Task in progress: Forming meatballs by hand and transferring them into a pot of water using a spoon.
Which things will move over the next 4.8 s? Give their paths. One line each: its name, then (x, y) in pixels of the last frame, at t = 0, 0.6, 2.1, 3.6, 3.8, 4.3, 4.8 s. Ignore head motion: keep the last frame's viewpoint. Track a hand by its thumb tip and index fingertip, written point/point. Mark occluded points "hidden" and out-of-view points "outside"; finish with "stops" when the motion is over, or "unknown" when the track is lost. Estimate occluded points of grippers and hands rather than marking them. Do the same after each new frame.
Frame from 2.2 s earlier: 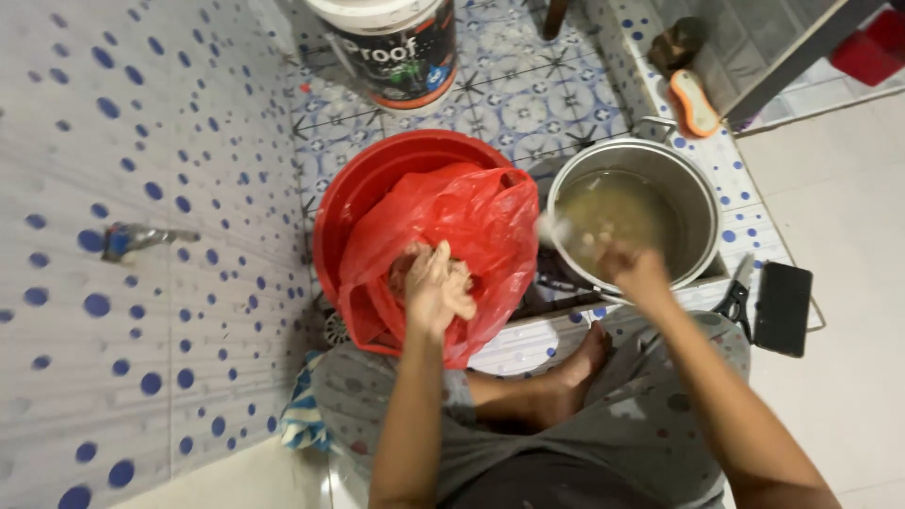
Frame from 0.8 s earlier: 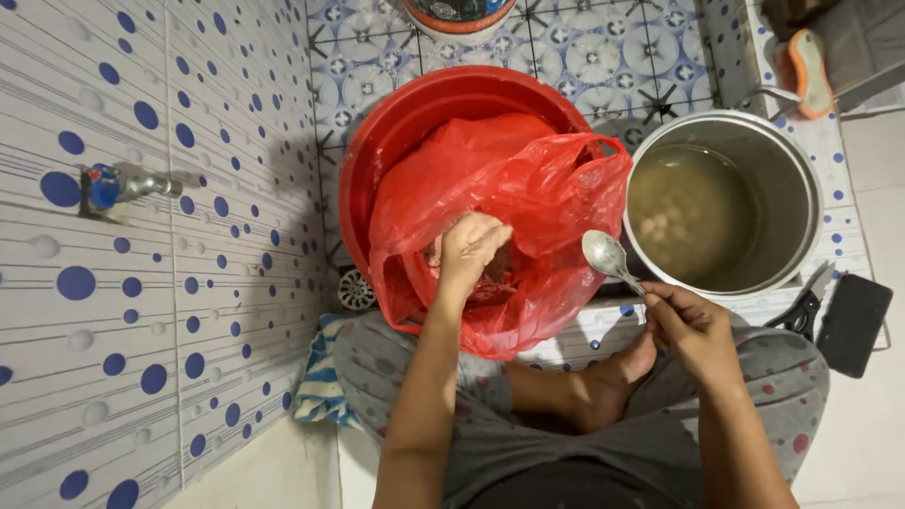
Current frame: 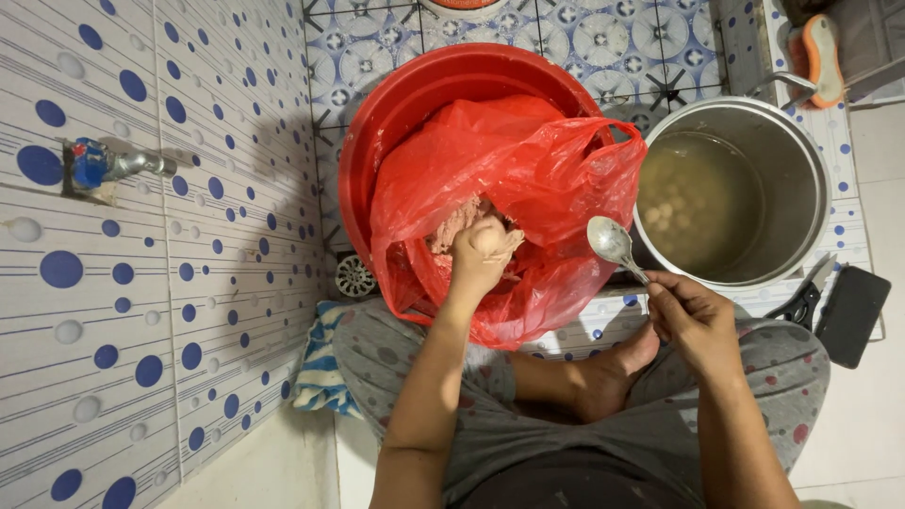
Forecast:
metal spoon: (619, 252) (615, 247) (639, 216) (517, 268) (506, 265) (504, 279) (571, 217)
handful of pink meat paste: (492, 243) (492, 241) (488, 242) (474, 240) (473, 238) (487, 242) (456, 222)
meatball: (486, 238) (488, 236) (625, 202) hidden hidden hidden hidden
left hand: (527, 235)/(510, 246) (528, 236)/(513, 245) (501, 236)/(497, 238) (490, 198)/(483, 196) (477, 204)/(482, 216) (456, 205)/(485, 216) (453, 202)/(456, 194)
right hand: (652, 288)/(643, 275) (650, 284)/(641, 271) (673, 245)/(674, 259) (540, 302)/(529, 285) (527, 307)/(518, 295) (548, 322)/(534, 314) (607, 269)/(591, 251)

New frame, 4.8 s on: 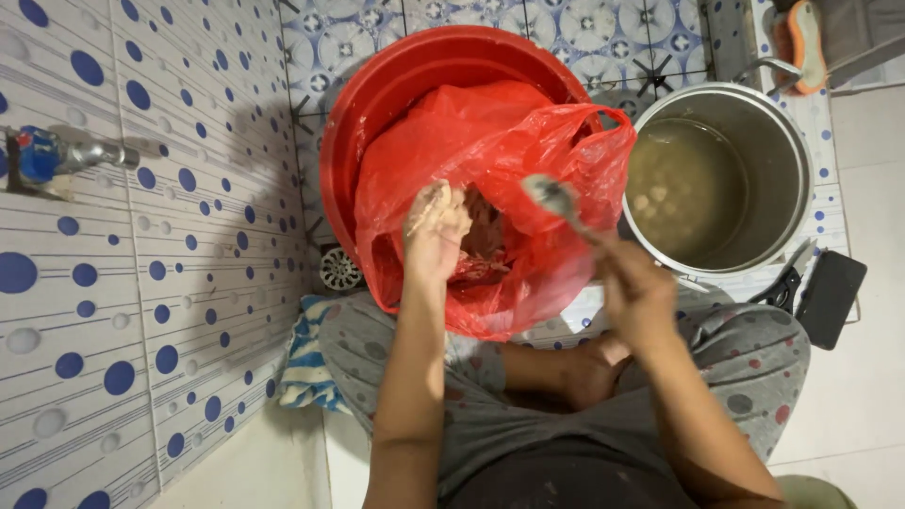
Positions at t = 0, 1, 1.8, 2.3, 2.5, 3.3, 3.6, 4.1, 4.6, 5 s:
metal spoon: (563, 208) (589, 244) (595, 239) (594, 239) (595, 238) (510, 241) (548, 250) (673, 211) (699, 201) (724, 218)
handful of pink meat paste: (444, 213) (486, 232) (484, 242) (486, 243) (484, 237) (478, 248) (480, 244) (475, 235) (458, 218) (468, 215)
meatball: hidden hidden (480, 234) (481, 236) (484, 227) (484, 234) (528, 237) hidden hidden hidden
left hand: (441, 192)/(444, 184) (510, 234)/(503, 225) (525, 236)/(506, 246) (514, 236)/(501, 239) (545, 244)/(514, 237) (506, 242)/(502, 237) (495, 239)/(495, 239) (489, 228)/(485, 240) (475, 229)/(475, 216) (476, 221)/(475, 216)
right hand: (599, 261)/(583, 243) (626, 280)/(615, 265) (629, 276)/(620, 260) (630, 277)/(621, 262) (630, 278)/(621, 262) (541, 273)/(525, 261) (589, 272)/(578, 262) (689, 223)/(685, 215) (725, 229)/(718, 227) (755, 246)/(746, 233)

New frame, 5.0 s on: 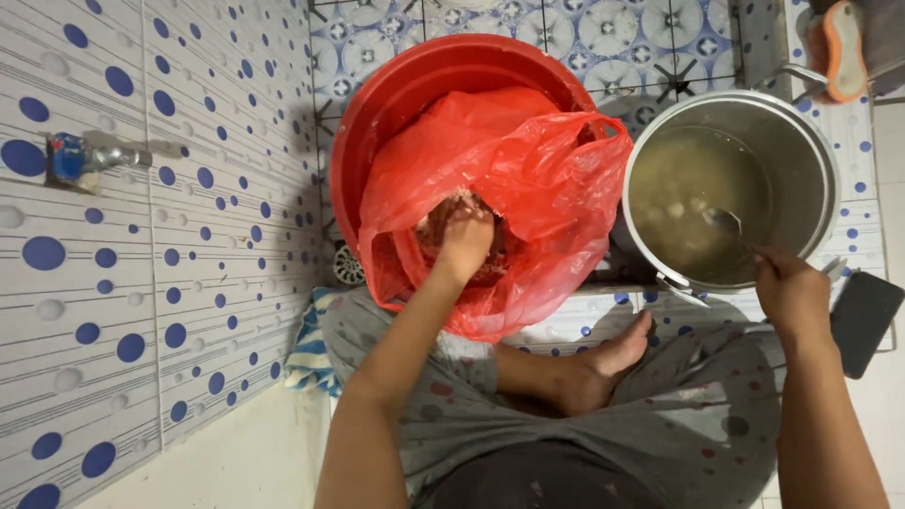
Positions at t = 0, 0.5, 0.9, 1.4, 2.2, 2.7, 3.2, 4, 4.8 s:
metal spoon: (733, 230) (717, 233) (748, 247) (710, 239) (635, 245) (630, 242) (629, 245) (626, 245) (596, 238)
handful of pink meat paste: (471, 218) (457, 214) (451, 220) (449, 230) (478, 233) (483, 249) (486, 248) (485, 247) (471, 238)
left hand: (478, 224)/(478, 220) (461, 259)/(470, 200) (466, 246)/(456, 232) (455, 210)/(458, 186) (489, 213)/(491, 223) (507, 233)/(492, 244) (509, 246)/(502, 233) (505, 249)/(494, 228) (479, 227)/(474, 246)
right hand: (763, 261)/(755, 248) (749, 265)/(743, 251) (782, 284)/(771, 273) (744, 282)/(734, 270) (668, 283)/(662, 268) (664, 282)/(657, 267) (661, 283)/(654, 267) (658, 284)/(651, 270) (633, 283)/(629, 265)

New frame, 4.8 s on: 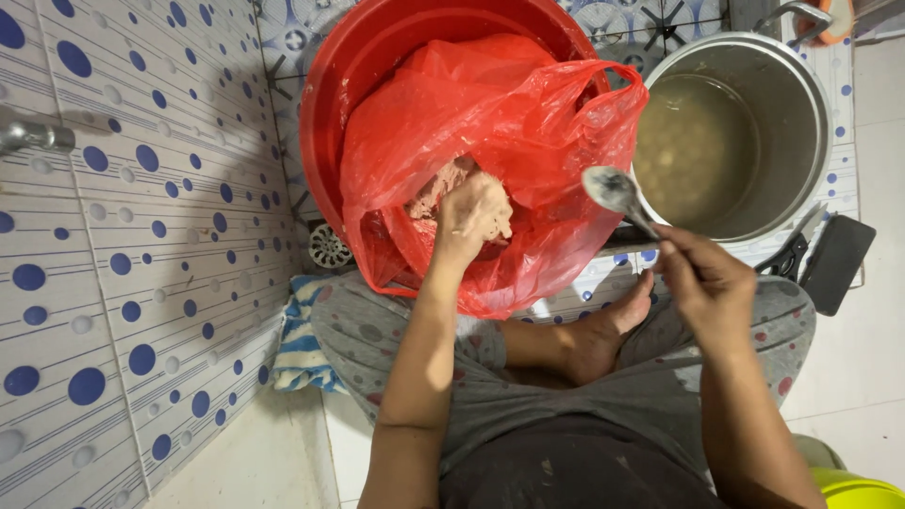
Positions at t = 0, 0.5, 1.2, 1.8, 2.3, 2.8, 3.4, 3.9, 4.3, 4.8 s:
metal spoon: (622, 199) (517, 191) (672, 168) (736, 126) (554, 267) (713, 370) outside outside outside outside
handful of pink meat paste: (482, 208) (493, 220) (478, 206) (480, 222) (509, 228) (527, 299) (545, 350) (492, 242) (473, 234) (485, 254)
meatball: (481, 203) (482, 202) (655, 146) hidden hidden hidden hidden hidden hidden hidden
left hand: (490, 196)/(486, 218) (521, 220)/(517, 213) (495, 189)/(480, 211) (498, 187)/(481, 200) (542, 219)/(529, 211) (771, 396)/(792, 408) (759, 441)/(747, 414) (491, 186)/(494, 218) (504, 210)/(485, 193) (524, 208)/(508, 202)
right hand: (665, 247)/(660, 227) (574, 234)/(548, 225) (706, 203)/(700, 197) (737, 186)/(732, 174) (568, 280)/(558, 268) (752, 409)/(740, 389) outside outside outside outside

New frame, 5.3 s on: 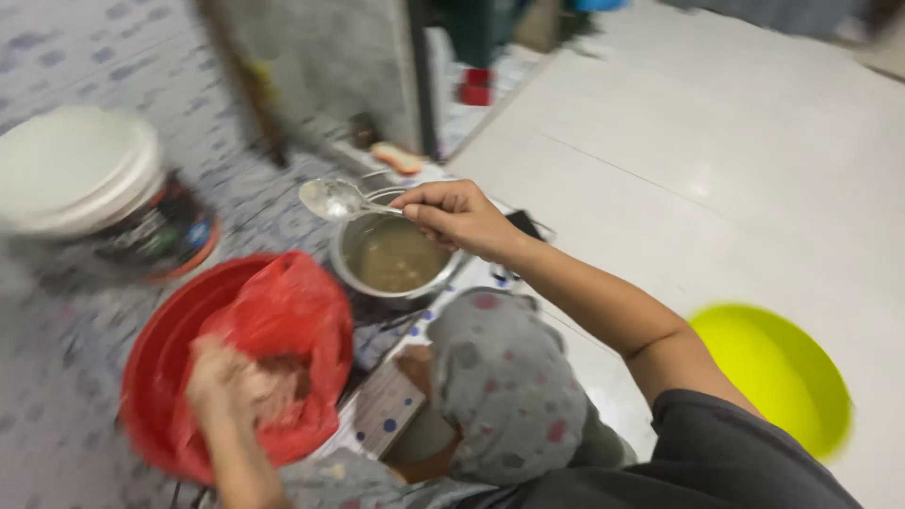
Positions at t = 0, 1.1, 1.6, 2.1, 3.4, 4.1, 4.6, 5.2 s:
metal spoon: (348, 202) (221, 276) (222, 304) (277, 322) (297, 335) (312, 310) stops
handful of pink meat paste: (240, 379) (239, 343) (262, 345) (270, 358) (258, 336) (267, 350) (258, 354) (259, 355)
left hand: (253, 378)/(250, 388) (243, 322)/(243, 326) (273, 328)/(263, 327) (281, 339)/(279, 341) (282, 327)/(276, 325) (278, 340)/(272, 337) (268, 334)/(262, 338) (271, 333)/(265, 340)
right hand: (407, 210)/(391, 207) (260, 264)/(248, 266) (265, 302)/(250, 303) (306, 304)/(304, 308) (313, 323)/(313, 330) (339, 306)/(332, 307) stops

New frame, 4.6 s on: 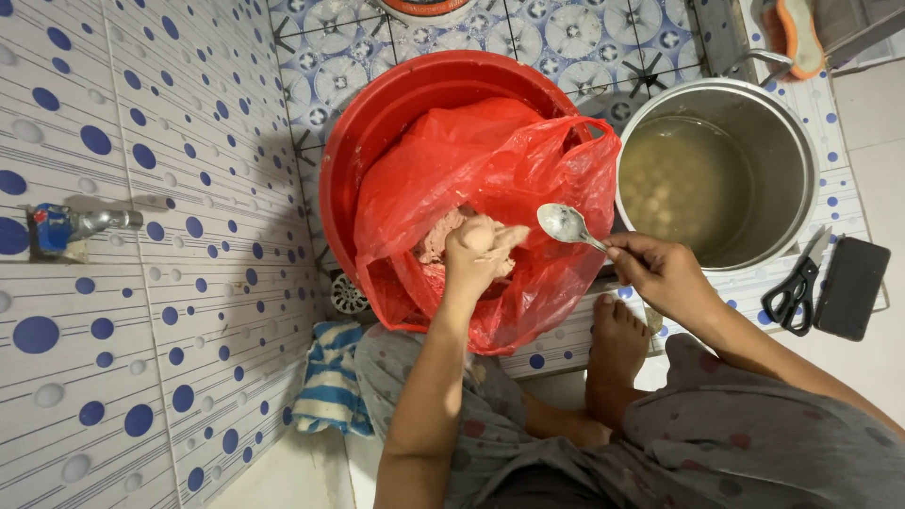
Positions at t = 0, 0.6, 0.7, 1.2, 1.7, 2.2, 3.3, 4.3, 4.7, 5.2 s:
metal spoon: (574, 229) (573, 228) (573, 228) (573, 227) (545, 212) (522, 236) (647, 145) (532, 290) (530, 295) (534, 285)
handful of pink meat paste: (488, 246) (486, 247) (485, 241) (484, 247) (496, 244) (489, 251) (484, 238) (477, 233) (489, 232) (480, 229)
left hand: (512, 232)/(503, 232) (514, 231)/(503, 233) (515, 231)/(506, 235) (515, 234)/(502, 235) (524, 230)/(515, 217) (508, 243)/(508, 245) (502, 215)/(484, 221) (511, 226)/(500, 231) (513, 227)/(508, 216) (505, 229)/(505, 221)
right hand: (613, 256)/(600, 250) (613, 254)/(601, 250) (613, 253)/(600, 249) (613, 253)/(600, 250) (595, 249)/(578, 233) (551, 257)/(538, 251) (681, 192)/(674, 175) (568, 294)/(554, 292) (571, 298)/(555, 298) (579, 292)/(562, 288)

